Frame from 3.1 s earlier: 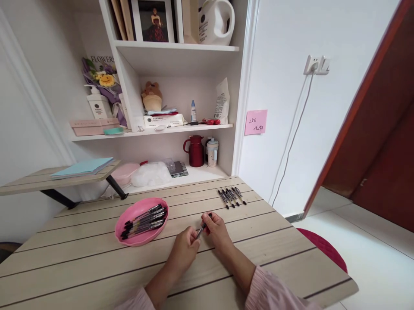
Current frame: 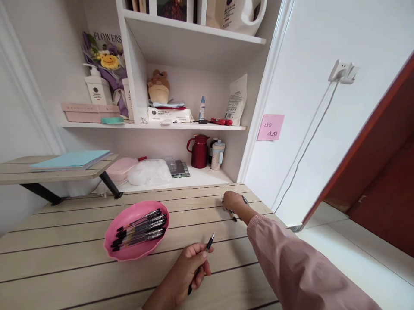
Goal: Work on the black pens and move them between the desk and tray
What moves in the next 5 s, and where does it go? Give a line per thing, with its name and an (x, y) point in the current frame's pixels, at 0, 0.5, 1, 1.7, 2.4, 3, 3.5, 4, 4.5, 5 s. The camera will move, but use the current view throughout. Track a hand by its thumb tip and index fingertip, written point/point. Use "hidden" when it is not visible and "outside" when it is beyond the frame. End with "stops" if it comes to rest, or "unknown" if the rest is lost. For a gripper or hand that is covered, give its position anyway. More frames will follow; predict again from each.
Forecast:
black gel pen: (202, 262) (201, 261) (198, 262) (198, 259) (198, 259) (198, 260) (199, 260) (198, 261) (199, 261) (197, 254)
left hand: (209, 252)/(213, 250) (207, 251)/(211, 249) (205, 247)/(205, 249) (206, 246)/(207, 251) (206, 246)/(207, 252) (206, 247)/(209, 247) (206, 248)/(210, 247) (206, 248)/(210, 248) (205, 247)/(210, 249) (200, 242)/(201, 240)
right hand: (227, 207)/(225, 200) (223, 203)/(225, 206) (204, 224)/(209, 234) (209, 228)/(204, 232) (210, 225)/(204, 229) (225, 225)/(226, 227) (236, 234)/(231, 236) (233, 214)/(232, 215) (231, 213)/(232, 215) (207, 272)/(213, 279)

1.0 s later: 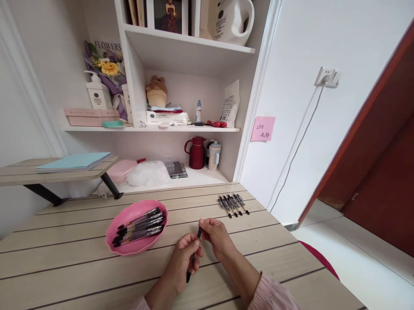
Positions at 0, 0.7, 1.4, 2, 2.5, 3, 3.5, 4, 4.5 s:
black gel pen: (194, 254) (194, 252) (194, 251) (194, 252) (195, 252) (194, 254) (195, 254) (193, 247) (212, 207)
left hand: (201, 240)/(201, 242) (201, 239)/(202, 244) (202, 239)/(202, 245) (201, 240)/(205, 240) (201, 241)/(205, 241) (201, 241)/(206, 242) (201, 241)/(206, 243) (196, 235)/(197, 234) (190, 231)/(195, 225)
right hand: (200, 219)/(204, 229) (204, 222)/(200, 227) (206, 220)/(200, 224) (220, 221)/(221, 223) (231, 230)/(227, 232) (228, 211)/(227, 213) (226, 211)/(227, 212) (203, 263)/(208, 269) (220, 222)/(219, 225)

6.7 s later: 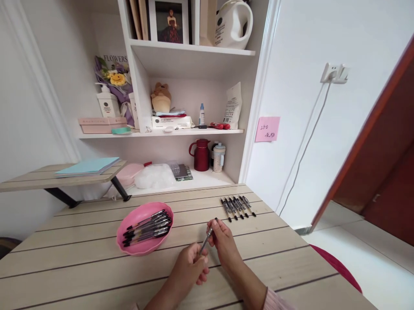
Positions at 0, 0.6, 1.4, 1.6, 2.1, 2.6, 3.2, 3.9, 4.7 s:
black gel pen: (204, 245) (201, 255) (195, 263) (193, 259) stops
clear pen cap with black clip: (212, 229) (207, 236) (213, 232) (211, 231) (224, 194) (221, 200) (219, 206) stops
left hand: (208, 255)/(208, 258) (207, 250)/(207, 259) (201, 251)/(207, 250) (199, 248)/(205, 247) (201, 249)/(205, 249) stops
right hand: (214, 221)/(208, 227) (204, 229)/(204, 242) (221, 221)/(212, 232) (214, 221)/(210, 228) (224, 199)/(227, 201) unknown

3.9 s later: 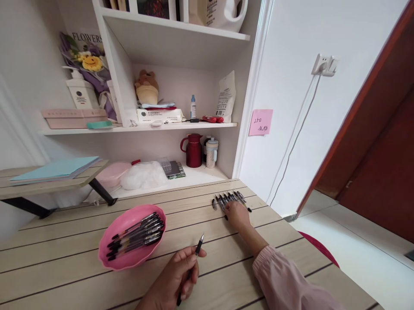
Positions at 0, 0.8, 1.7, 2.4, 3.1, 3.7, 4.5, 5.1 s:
right hand: (228, 210)/(227, 212) (225, 212)/(228, 216) (227, 215)/(229, 215) (218, 213)/(222, 220) (197, 228)/(200, 239) (197, 229)/(198, 238) (197, 230)/(194, 238) (197, 233)/(195, 238)

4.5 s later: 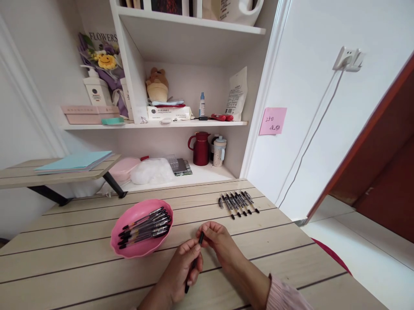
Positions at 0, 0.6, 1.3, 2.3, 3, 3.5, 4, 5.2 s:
right hand: (204, 226)/(200, 234) (204, 228)/(201, 234) (228, 223)/(226, 227) (218, 218)/(217, 222) (227, 214)/(225, 211) (225, 211)/(224, 209) (226, 212)/(227, 211) (225, 208)/(228, 210)

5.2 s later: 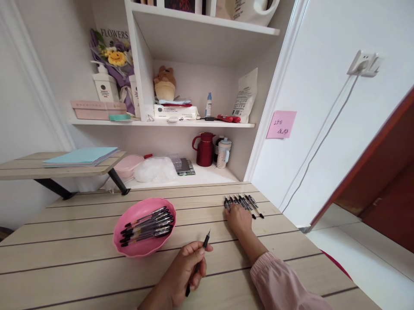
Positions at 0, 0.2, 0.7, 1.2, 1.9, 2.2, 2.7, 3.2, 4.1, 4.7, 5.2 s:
black gel pen: (198, 263) (198, 263) (198, 263) (198, 263) (198, 263) (198, 263) (198, 263) (198, 262) (191, 237) (224, 207) (225, 209)
left hand: (206, 249)/(211, 248) (205, 248)/(211, 248) (205, 249)/(211, 248) (206, 249)/(211, 248) (206, 249)/(211, 247) (205, 249)/(211, 248) (206, 249)/(211, 248) (205, 248)/(211, 248) (192, 237)/(193, 229) (194, 239)/(200, 234) (197, 240)/(200, 235)
right hand: (229, 210)/(232, 212) (228, 210)/(232, 211) (229, 211)/(233, 210) (231, 213)/(235, 214) (227, 209)/(233, 210) (228, 209)/(232, 210) (228, 208)/(232, 209) (229, 208)/(233, 210) (204, 258)/(199, 259) (231, 218)/(229, 219) (221, 228)/(220, 229)

